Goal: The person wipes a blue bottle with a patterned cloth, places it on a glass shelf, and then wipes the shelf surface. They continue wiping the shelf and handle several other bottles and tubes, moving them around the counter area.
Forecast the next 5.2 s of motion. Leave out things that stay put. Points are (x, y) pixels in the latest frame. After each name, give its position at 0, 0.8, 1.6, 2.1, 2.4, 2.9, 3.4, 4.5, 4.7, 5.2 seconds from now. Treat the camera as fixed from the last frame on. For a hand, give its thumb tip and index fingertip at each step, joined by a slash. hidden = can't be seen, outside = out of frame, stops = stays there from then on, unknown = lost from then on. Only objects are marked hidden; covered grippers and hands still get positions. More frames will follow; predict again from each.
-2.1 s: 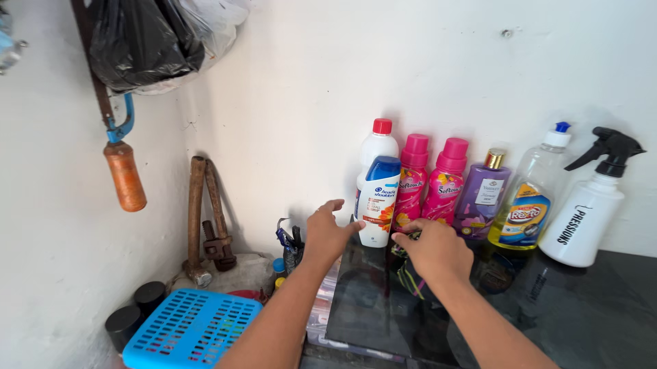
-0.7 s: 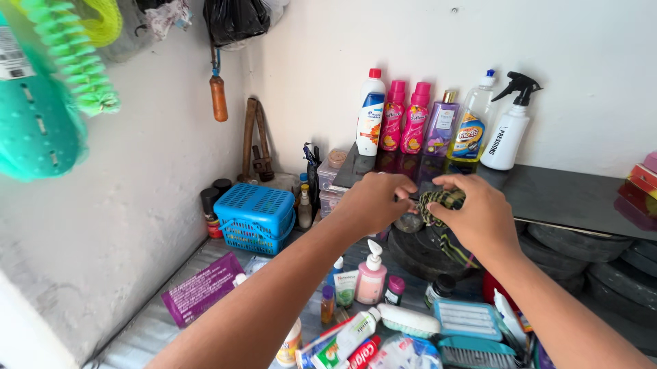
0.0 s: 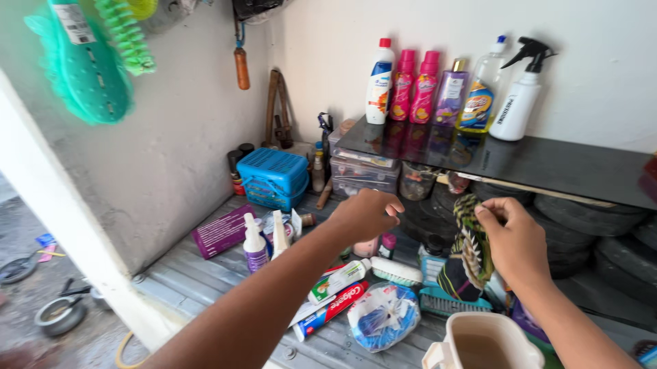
dark patterned cloth: (468, 251) (372, 254) (347, 252) (333, 247) (339, 246) (335, 246) (335, 247) (420, 281) (423, 269) (423, 285)
blue Ujala bottle with white cap: (265, 244) (265, 244) (265, 244) (265, 244) (265, 244) (268, 242) (263, 220) (387, 217) (420, 225) (429, 241)
left hand: (393, 224)/(398, 213) (298, 214)/(301, 208) (268, 199)/(274, 196) (263, 208)/(270, 207) (261, 230)/(273, 208) (265, 243)/(274, 223) (264, 224)/(259, 220) (389, 214)/(382, 210) (423, 228)/(420, 225) (428, 243)/(426, 238)
right hand: (479, 207)/(484, 208) (377, 219)/(383, 222) (353, 223)/(360, 225) (334, 229)/(342, 226) (339, 229)/(346, 228) (335, 222)/(341, 218) (336, 232)/(341, 229) (462, 239)/(461, 237) (430, 250)/(441, 242) (432, 270)/(448, 251)

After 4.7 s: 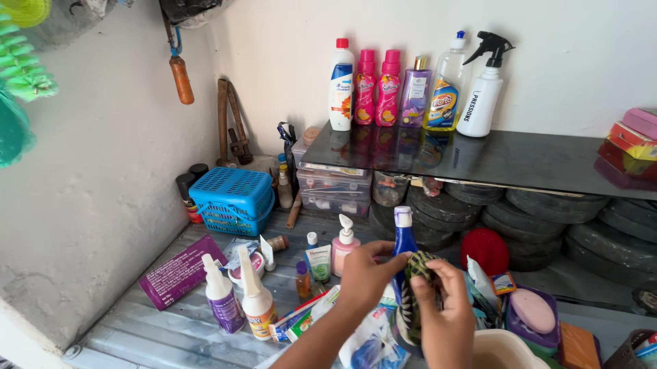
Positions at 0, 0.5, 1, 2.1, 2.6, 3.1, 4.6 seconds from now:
dark patterned cloth: (413, 302) (416, 321) (391, 302) (359, 284) (370, 324) (378, 298) (371, 241)
blue Ujala bottle with white cap: (403, 251) (419, 271) (376, 272) (346, 255) (364, 255) (366, 245) (377, 199)
left hand: (408, 256)/(403, 249) (416, 274)/(411, 265) (377, 262)/(383, 256) (353, 243)/(348, 239) (367, 246)/(363, 245) (365, 231)/(368, 230) (365, 206)/(384, 207)
right hand: (418, 279)/(428, 267) (423, 302)/(436, 276) (396, 274)/(403, 251) (365, 271)/(368, 250) (384, 284)/(380, 257) (387, 227)/(384, 213) (385, 227)/(375, 199)

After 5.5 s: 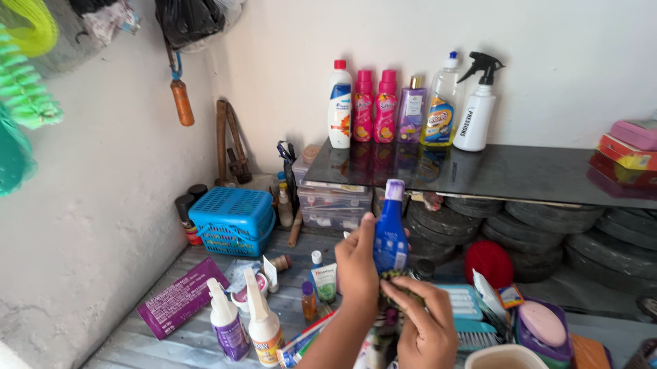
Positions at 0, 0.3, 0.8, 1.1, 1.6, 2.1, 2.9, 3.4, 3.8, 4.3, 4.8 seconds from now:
dark patterned cloth: (387, 313) (424, 289) (432, 342) (471, 326) (453, 324) (442, 364) (378, 312) (373, 302) (411, 297) (414, 311) (438, 279)
blue Ujala bottle with white cap: (391, 234) (400, 263) (417, 301) (441, 302) (423, 297) (419, 297) (371, 252) (370, 232) (403, 253) (407, 250) (431, 235)
left hand: (366, 217)/(393, 231) (379, 235)/(399, 255) (407, 271)/(417, 290) (433, 275)/(445, 283) (410, 270)/(428, 276) (405, 265)/(422, 272) (358, 234)/(371, 246) (368, 215)/(374, 221) (398, 224)/(415, 237) (385, 220)/(409, 235) (432, 248)/(428, 238)
right hand: (408, 303)/(385, 277) (438, 248)/(432, 228) (444, 300)/(429, 285) (481, 277)/(476, 259) (469, 277)/(464, 256) (459, 287)/(444, 270) (391, 286)/(377, 270) (387, 278)/(384, 260) (424, 245)/(422, 232) (426, 290)/(430, 274) (455, 247)/(459, 232)

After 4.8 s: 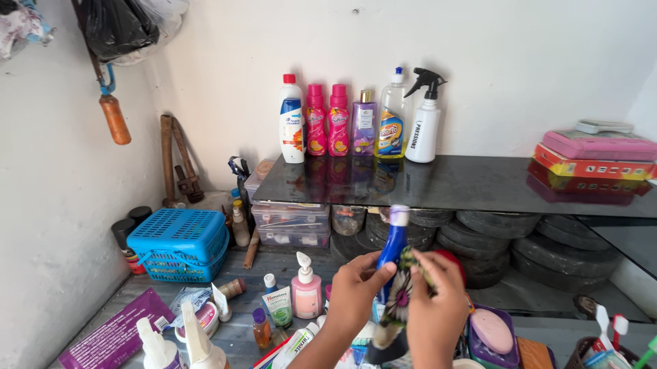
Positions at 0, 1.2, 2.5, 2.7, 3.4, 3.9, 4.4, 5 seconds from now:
dark patterned cloth: (398, 302) (335, 315) (392, 296) (372, 318) (325, 280) (315, 275) (347, 254) (360, 271)
blue Ujala bottle with white cap: (391, 254) (331, 266) (375, 228) (362, 224) (325, 189) (319, 188) (351, 194) (371, 194)
left hand: (391, 269)/(388, 257) (322, 265)/(326, 253) (367, 227)/(362, 220) (353, 221)/(352, 218) (314, 190)/(313, 184) (311, 191)/(308, 180) (348, 197)/(347, 185) (363, 194)/(354, 178)
right hand: (414, 268)/(417, 251) (346, 264)/(327, 242) (380, 267)/(403, 231) (379, 272)/(394, 242) (345, 245)/(356, 229) (341, 237)/(345, 229) (364, 197)/(375, 185) (373, 218)/(370, 218)

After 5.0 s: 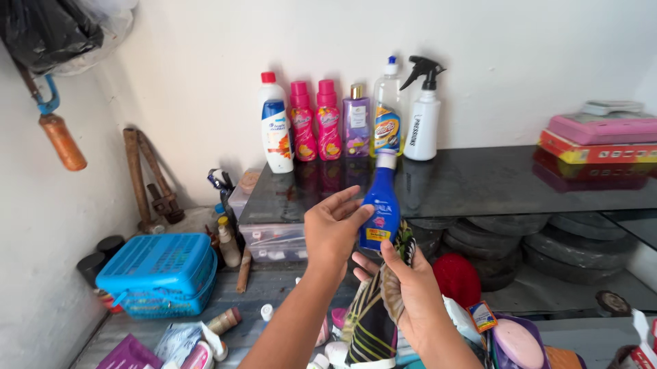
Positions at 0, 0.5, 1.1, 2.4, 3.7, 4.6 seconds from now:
dark patterned cloth: (378, 302) (407, 323) (394, 346) outside outside outside
blue Ujala bottle with white cap: (381, 207) (365, 239) (354, 264) outside outside (353, 352)
left hand: (372, 209)/(358, 187) (361, 252)/(355, 225) (349, 276)/(347, 251) outside/(346, 359) outside (352, 353)/(347, 344)
right hand: (388, 238)/(381, 234) (391, 266)/(390, 269) (372, 267)/(374, 251) (364, 364)/(365, 346) outside (363, 337)/(367, 330)

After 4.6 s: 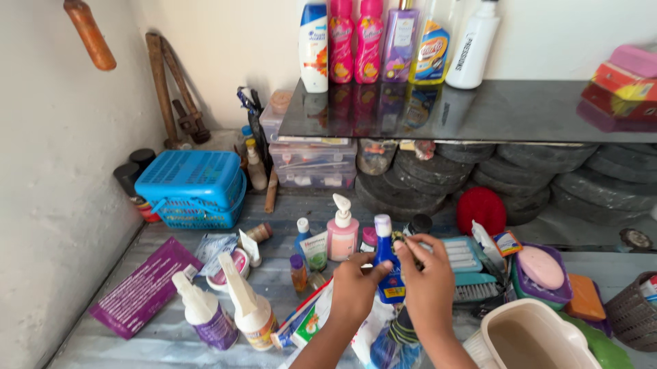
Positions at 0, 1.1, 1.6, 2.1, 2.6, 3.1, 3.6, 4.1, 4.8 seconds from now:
dark patterned cloth: (403, 318) (404, 224) (422, 223) (495, 326) (519, 299) (518, 311) (547, 320) (490, 239) (446, 138)
blue Ujala bottle with white cap: (388, 264) (382, 216) (387, 188) (442, 219) (463, 220) (445, 218) (479, 204) (440, 134) (436, 50)
left hand: (388, 264)/(381, 259) (383, 209)/(379, 219) (386, 173)/(381, 182) (446, 209)/(428, 211) (463, 205)/(449, 213) (446, 206)/(435, 211) (478, 187)/(467, 196) (444, 115)/(429, 125) (424, 55)/(420, 47)
right hand: (400, 250)/(402, 246) (395, 240)/(395, 224) (408, 239)/(406, 220) (498, 269)/(488, 257) (511, 241)/(510, 210) (498, 290)/(483, 267) (539, 209)/(529, 183) (503, 152)/(498, 128) (498, 57)/(478, 58)

